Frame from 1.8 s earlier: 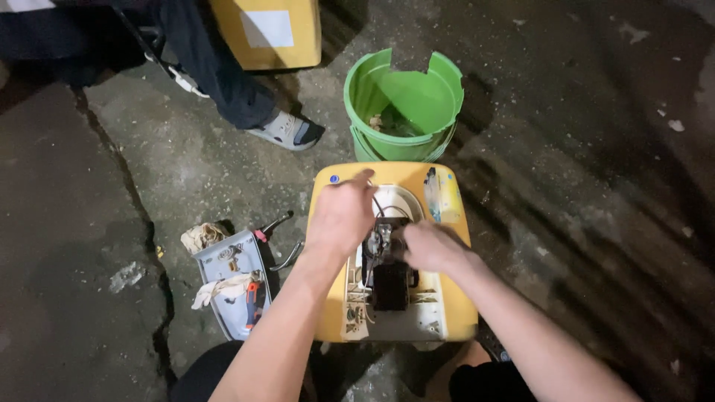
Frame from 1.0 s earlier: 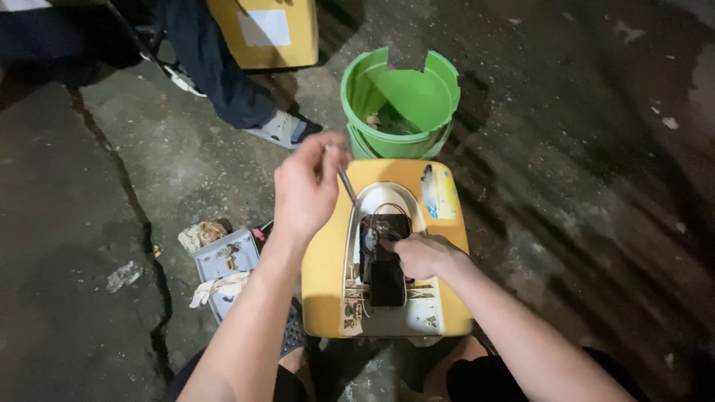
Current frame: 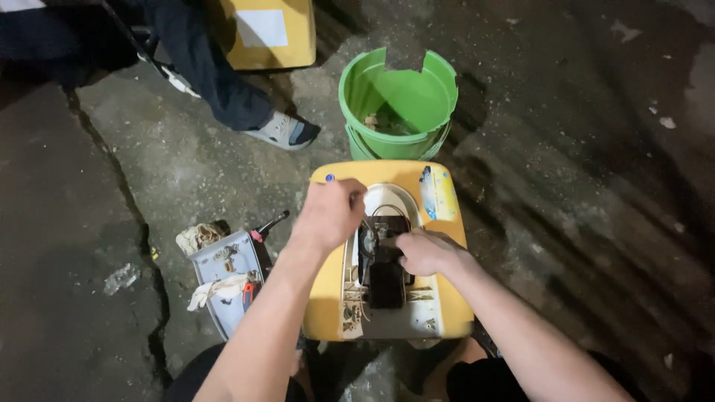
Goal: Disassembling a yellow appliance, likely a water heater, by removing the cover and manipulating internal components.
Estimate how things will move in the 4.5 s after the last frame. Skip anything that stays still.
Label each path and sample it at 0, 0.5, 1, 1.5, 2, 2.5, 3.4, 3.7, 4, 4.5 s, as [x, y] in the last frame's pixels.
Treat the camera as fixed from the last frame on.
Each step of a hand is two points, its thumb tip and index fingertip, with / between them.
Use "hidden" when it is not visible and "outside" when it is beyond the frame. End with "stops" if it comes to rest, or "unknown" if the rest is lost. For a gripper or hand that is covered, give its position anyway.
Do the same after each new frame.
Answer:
small metal wrench: [362, 216] [377, 215] hidden hidden hidden hidden [374, 209] [378, 213] hidden hidden
left hand: [357, 194]/[365, 190] [377, 211]/[383, 205] [387, 219]/[388, 209] [385, 225]/[392, 216] [387, 216]/[391, 210] [389, 223]/[395, 217] [379, 207]/[382, 199] [381, 211]/[385, 203] [384, 215]/[388, 209] [387, 220]/[390, 217]
right hand: [402, 256]/[402, 249] [389, 241]/[384, 233] [387, 243]/[388, 239] [383, 240]/[390, 242] [386, 239]/[387, 235] [385, 240]/[390, 236] [384, 243]/[390, 240] [391, 243]/[396, 238] [385, 240]/[389, 231] [388, 238]/[393, 238]

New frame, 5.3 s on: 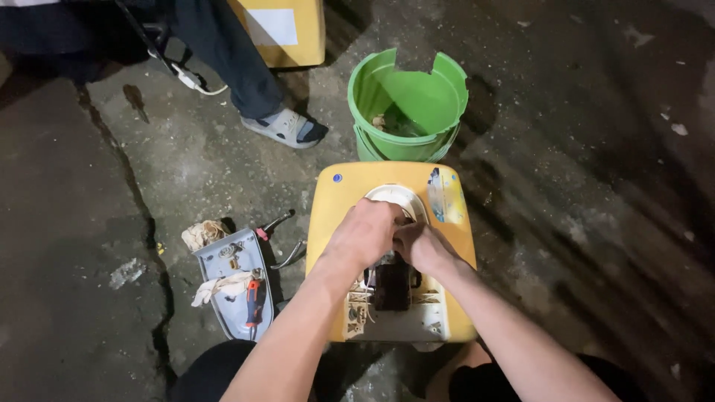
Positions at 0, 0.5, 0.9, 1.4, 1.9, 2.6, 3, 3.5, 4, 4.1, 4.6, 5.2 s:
small metal wrench: hidden hidden hidden [394, 207] [381, 198] [391, 217] [395, 220] hidden hidden hidden hidden [381, 212]
left hand: [395, 227]/[398, 226] [388, 220]/[375, 228] [384, 219]/[372, 224] [391, 208]/[386, 205] [374, 200]/[379, 191] [387, 217]/[383, 211] [393, 222]/[391, 215] [384, 242]/[391, 217] [384, 245]/[387, 223] [382, 246]/[383, 224] [385, 242]/[384, 217] [378, 199]/[376, 187]
right hand: [397, 241]/[402, 243] [396, 240]/[404, 246] [389, 240]/[403, 248] [398, 237]/[403, 236] [415, 267]/[417, 266] [393, 247]/[398, 239] [396, 246]/[400, 244] [394, 246]/[394, 243] [391, 245]/[393, 246] [391, 244]/[394, 245] [391, 242]/[398, 246] [391, 250]/[401, 239]

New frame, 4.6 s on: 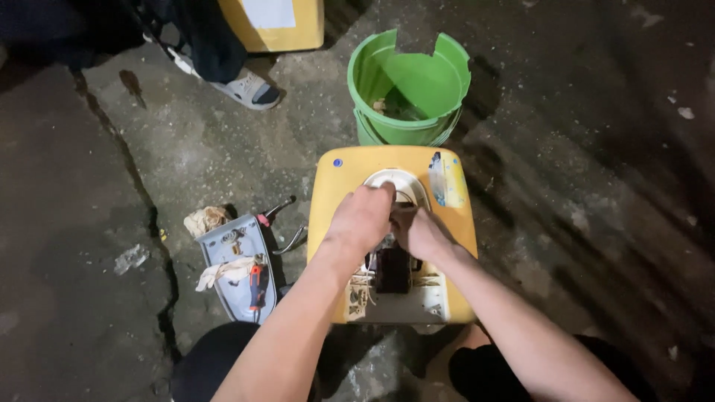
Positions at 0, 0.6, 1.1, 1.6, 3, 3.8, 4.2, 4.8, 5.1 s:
left hand: [384, 227]/[382, 202] [376, 184]/[374, 171] [376, 195]/[377, 182] [380, 205]/[384, 194] [382, 217]/[386, 209] [378, 214]/[387, 212] [372, 214]/[384, 212] [375, 211]/[376, 215] [376, 196]/[381, 189]
right hand: [390, 227]/[397, 232] [390, 236]/[400, 225] [385, 231]/[396, 226] [388, 224]/[388, 221] [399, 221]/[396, 216] [397, 227]/[397, 223] [382, 235]/[391, 227] [385, 235]/[388, 229] [402, 231]/[402, 224]

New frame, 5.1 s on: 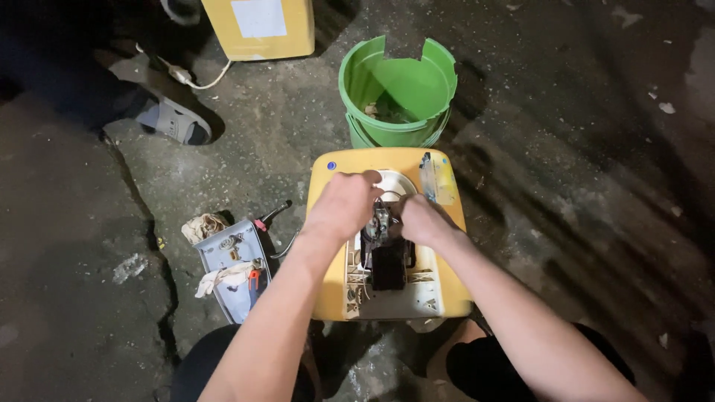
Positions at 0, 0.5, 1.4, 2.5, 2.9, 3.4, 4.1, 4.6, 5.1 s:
left hand: [371, 194]/[376, 188] [369, 195]/[371, 183] [374, 207]/[379, 203] [374, 209]/[386, 199] [376, 208]/[380, 204] [375, 209]/[376, 208] [374, 207]/[385, 196] [359, 180]/[365, 164] [371, 204]/[380, 190]
right hand: [398, 228]/[397, 221] [383, 233]/[393, 230] [383, 224]/[385, 219] [382, 226]/[385, 223] [385, 222]/[388, 221] [384, 225]/[386, 224] [386, 225]/[388, 223] [404, 249]/[407, 245] [403, 232]/[405, 225]

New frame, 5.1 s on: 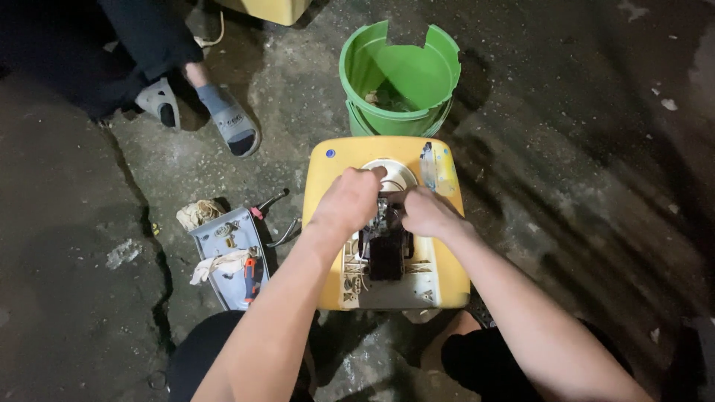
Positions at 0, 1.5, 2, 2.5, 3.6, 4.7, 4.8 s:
left hand: [370, 190]/[380, 177] [375, 212]/[377, 189] [375, 214]/[379, 187] [375, 215]/[377, 187] [373, 187]/[373, 179] [371, 196]/[378, 183] [370, 197]/[378, 183]
right hand: [402, 219]/[404, 213] [384, 213]/[390, 216] [382, 214]/[385, 215] [382, 214]/[387, 218] [407, 241]/[410, 236] [371, 208]/[386, 202] [374, 211]/[381, 204]

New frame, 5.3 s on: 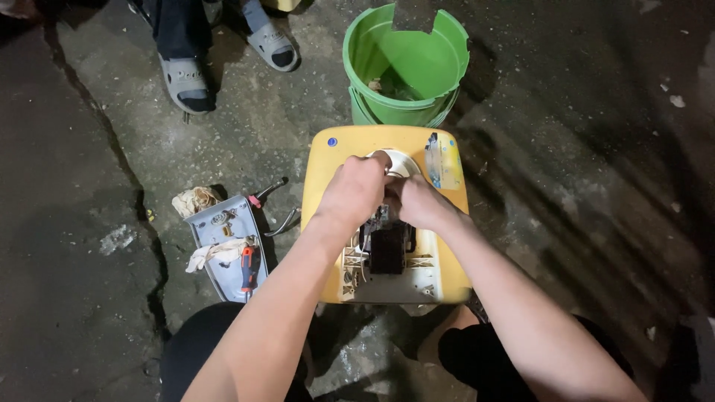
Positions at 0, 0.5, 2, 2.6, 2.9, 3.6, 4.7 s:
small metal wrench: [385, 179] [387, 181] [367, 170] [367, 172] [371, 176] [391, 185] [390, 181]
left hand: [381, 182]/[381, 171] [380, 185]/[380, 179] [362, 156]/[362, 146] [367, 163]/[365, 154] [371, 169]/[372, 159] [381, 188]/[384, 181] [385, 184]/[384, 176]

